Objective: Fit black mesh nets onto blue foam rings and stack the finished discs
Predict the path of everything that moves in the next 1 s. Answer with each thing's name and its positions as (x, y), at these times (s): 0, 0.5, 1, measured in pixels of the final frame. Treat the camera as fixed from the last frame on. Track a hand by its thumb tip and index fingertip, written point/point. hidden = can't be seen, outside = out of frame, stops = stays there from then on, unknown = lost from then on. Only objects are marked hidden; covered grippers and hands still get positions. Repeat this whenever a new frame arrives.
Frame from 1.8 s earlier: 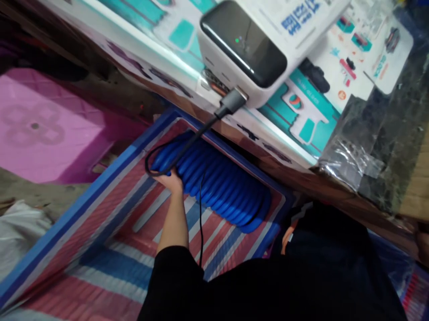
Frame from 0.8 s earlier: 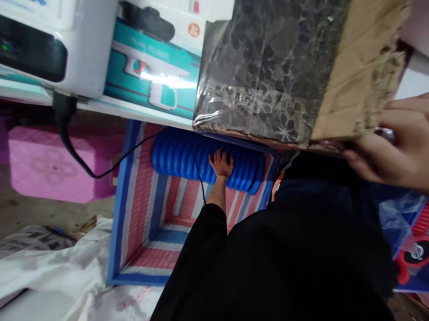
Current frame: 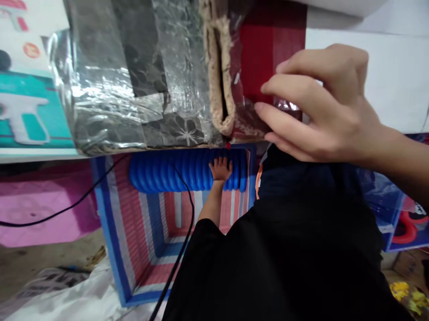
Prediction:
right hand: (261, 136)/(251, 117) (263, 134)/(257, 119) (270, 141)/(275, 126)

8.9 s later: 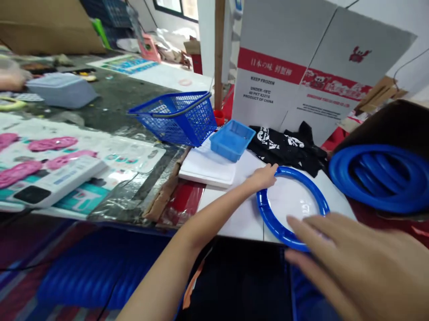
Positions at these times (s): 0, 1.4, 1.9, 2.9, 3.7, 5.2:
blue ring: (293, 208) (279, 207) (292, 208) stops
black mesh net with white logo: hidden (329, 163) (283, 177) (286, 182) (286, 190) (286, 206)
left hand: (274, 178)/(275, 168) (270, 171)/(270, 167) (277, 153)/(293, 170) (294, 178)/(286, 175) (290, 175)/(285, 167) (285, 180)/(281, 176)
right hand: (293, 246)/(283, 223) (351, 152)/(343, 155) (301, 184)/(284, 173) (292, 177)/(288, 169) (304, 166)/(300, 167) (293, 174)/(287, 172)

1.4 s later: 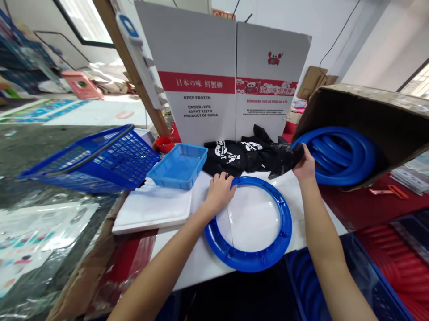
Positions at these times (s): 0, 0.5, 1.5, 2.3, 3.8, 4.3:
black mesh net with white logo: (285, 159) (240, 191) (247, 194) (248, 203) (255, 218) (249, 213)
left hand: (234, 185)/(234, 180) (230, 166)/(252, 178) (250, 189)/(247, 185) (247, 186)/(245, 177) (248, 191)/(245, 186) (248, 217)/(253, 199)
right hand: (298, 143)/(294, 147) (253, 195)/(237, 188) (250, 187)/(247, 178) (257, 173)/(257, 173) (250, 185)/(247, 182) (250, 178)/(246, 176)

